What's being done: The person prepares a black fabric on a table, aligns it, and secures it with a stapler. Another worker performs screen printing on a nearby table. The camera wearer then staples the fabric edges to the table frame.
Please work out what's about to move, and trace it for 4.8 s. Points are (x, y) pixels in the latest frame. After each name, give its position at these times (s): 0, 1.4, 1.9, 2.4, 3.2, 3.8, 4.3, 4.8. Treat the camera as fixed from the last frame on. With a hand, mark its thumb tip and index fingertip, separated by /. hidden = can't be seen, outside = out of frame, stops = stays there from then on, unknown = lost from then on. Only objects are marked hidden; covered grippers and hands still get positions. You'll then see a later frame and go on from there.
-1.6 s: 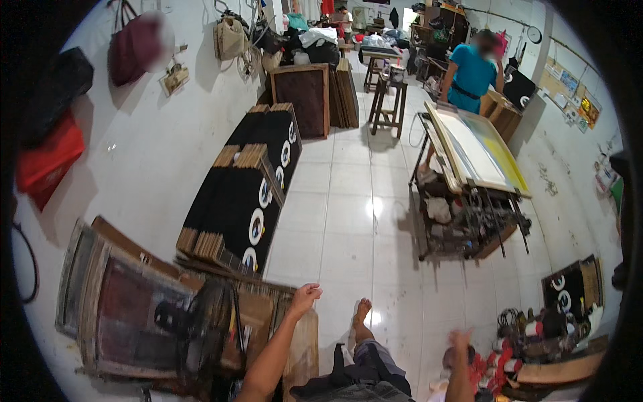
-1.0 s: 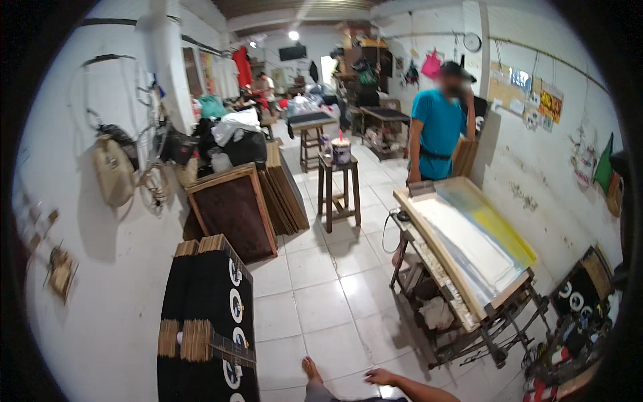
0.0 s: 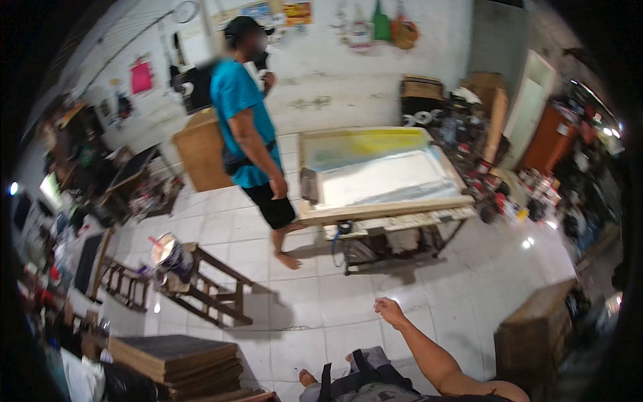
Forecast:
left hand: (295, 396)/(297, 395) (319, 366)/(320, 368) (409, 315)/(406, 315) outside (361, 379)/(359, 380) outside/(347, 401) (345, 394)/(341, 393) (298, 381)/(297, 382)
right hand: (377, 312)/(376, 311) outside outside outside outside (446, 390)/(444, 390) (430, 397)/(430, 396) (406, 398)/(406, 394)

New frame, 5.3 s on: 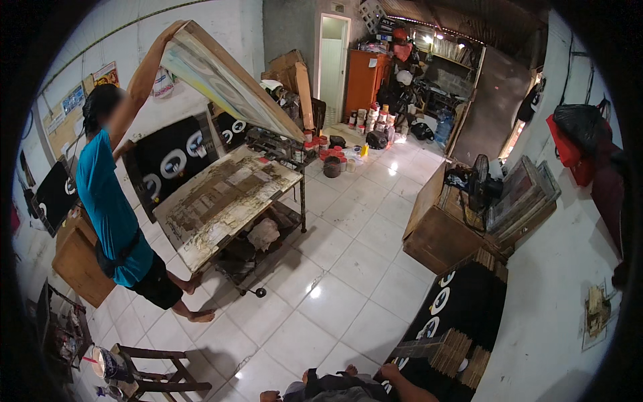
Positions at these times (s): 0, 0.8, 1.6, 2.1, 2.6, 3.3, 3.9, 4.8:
left hand: (274, 389)/(278, 390) (293, 394)/(293, 393) (292, 384)/(293, 387) (294, 384)/(296, 387) (293, 385)/(295, 389) (294, 386)/(296, 390) (302, 394)/(300, 388) (297, 388)/(296, 388)
right hand: (378, 374)/(379, 374) (384, 354)/(383, 355) (387, 362)/(387, 359) (387, 354)/(386, 354) (382, 346)/(381, 348) (383, 357)/(384, 354) (384, 349)/(385, 351) (382, 348)/(382, 349)

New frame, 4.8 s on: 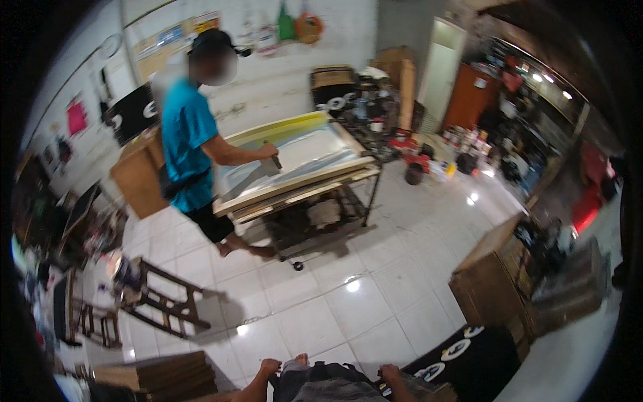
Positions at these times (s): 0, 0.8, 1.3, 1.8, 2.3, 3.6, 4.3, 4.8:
left hand: (281, 365)/(281, 365) (279, 357)/(280, 361) (287, 373)/(288, 369) (286, 359)/(286, 363) (287, 358)/(287, 361) (256, 291)/(259, 292) (245, 234)/(242, 232) (244, 231)/(243, 231)
right hand: (378, 369)/(377, 370) (375, 372)/(372, 376) (382, 367)/(382, 368) (381, 365)/(380, 367) (383, 362)/(381, 363) (361, 349)/(361, 350) (349, 388)/(352, 389) (351, 298)/(351, 298)

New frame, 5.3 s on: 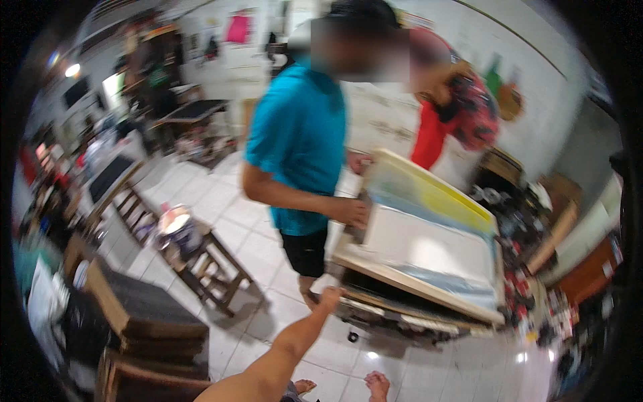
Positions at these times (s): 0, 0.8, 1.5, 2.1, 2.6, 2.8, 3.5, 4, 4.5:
board with black printed fabric: (402, 299) (419, 308) outside outside outside outside outside hidden hidden
left hand: (342, 291)/(341, 295) (301, 351)/(301, 349) outside/(439, 381) outside unknown
right hand: (369, 376)/(370, 374) outside/(410, 397) outside outside unknown

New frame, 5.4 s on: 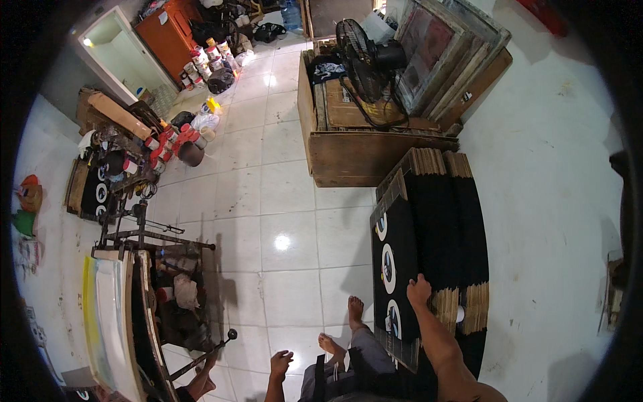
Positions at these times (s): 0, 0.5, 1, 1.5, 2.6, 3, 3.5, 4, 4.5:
board with black printed fabric: (393, 269) (396, 238) (394, 239) (395, 236) (395, 242) (386, 241) stops
left hand: (292, 353)/(288, 352) (290, 359)/(287, 359) (290, 352)/(287, 351) (293, 354)/(290, 352) (256, 338)/(255, 336) (262, 359)/(260, 358) (286, 365)/(285, 364) outside (234, 395)/(237, 395)
right hand: (412, 281)/(417, 278) (408, 250)/(413, 249) (407, 253)/(411, 252) (414, 250)/(430, 244) (406, 332)/(416, 314) (391, 333)/(408, 316) (396, 328)/(401, 320) (299, 281)/(298, 272) (308, 347)/(312, 342)

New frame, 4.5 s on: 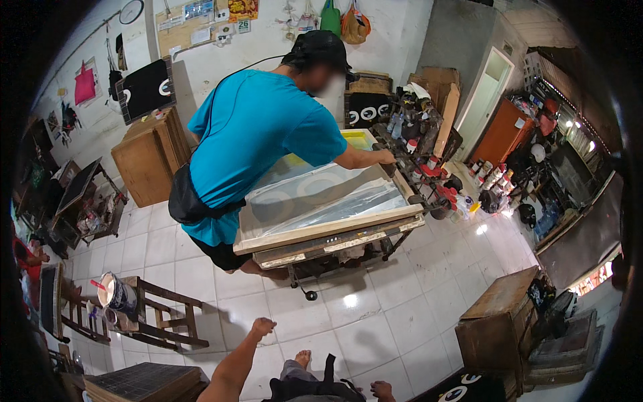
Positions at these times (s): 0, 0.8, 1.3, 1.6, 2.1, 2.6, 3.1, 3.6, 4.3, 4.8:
board with black printed fabric: (337, 239) (337, 239) (337, 239) (337, 239) (337, 239) (337, 239) (337, 239) (337, 239) (314, 246) (326, 232)
left hand: (276, 325)/(274, 326) (272, 359)/(268, 361) (280, 355)/(276, 357) (282, 353)/(280, 355) (268, 295)/(270, 297) (259, 267)/(256, 264) (258, 267)/(257, 262) (255, 264)/(255, 263) (251, 259)/(250, 265) (231, 254)/(226, 254)
right hand: (369, 383)/(369, 383) (364, 369)/(367, 367) (362, 373)/(363, 371) (366, 388)/(367, 387) (361, 390)/(362, 389) (358, 366)/(361, 365) (354, 367)/(358, 367) (353, 359)/(356, 359) (323, 245)/(320, 245) (340, 291)/(343, 285)

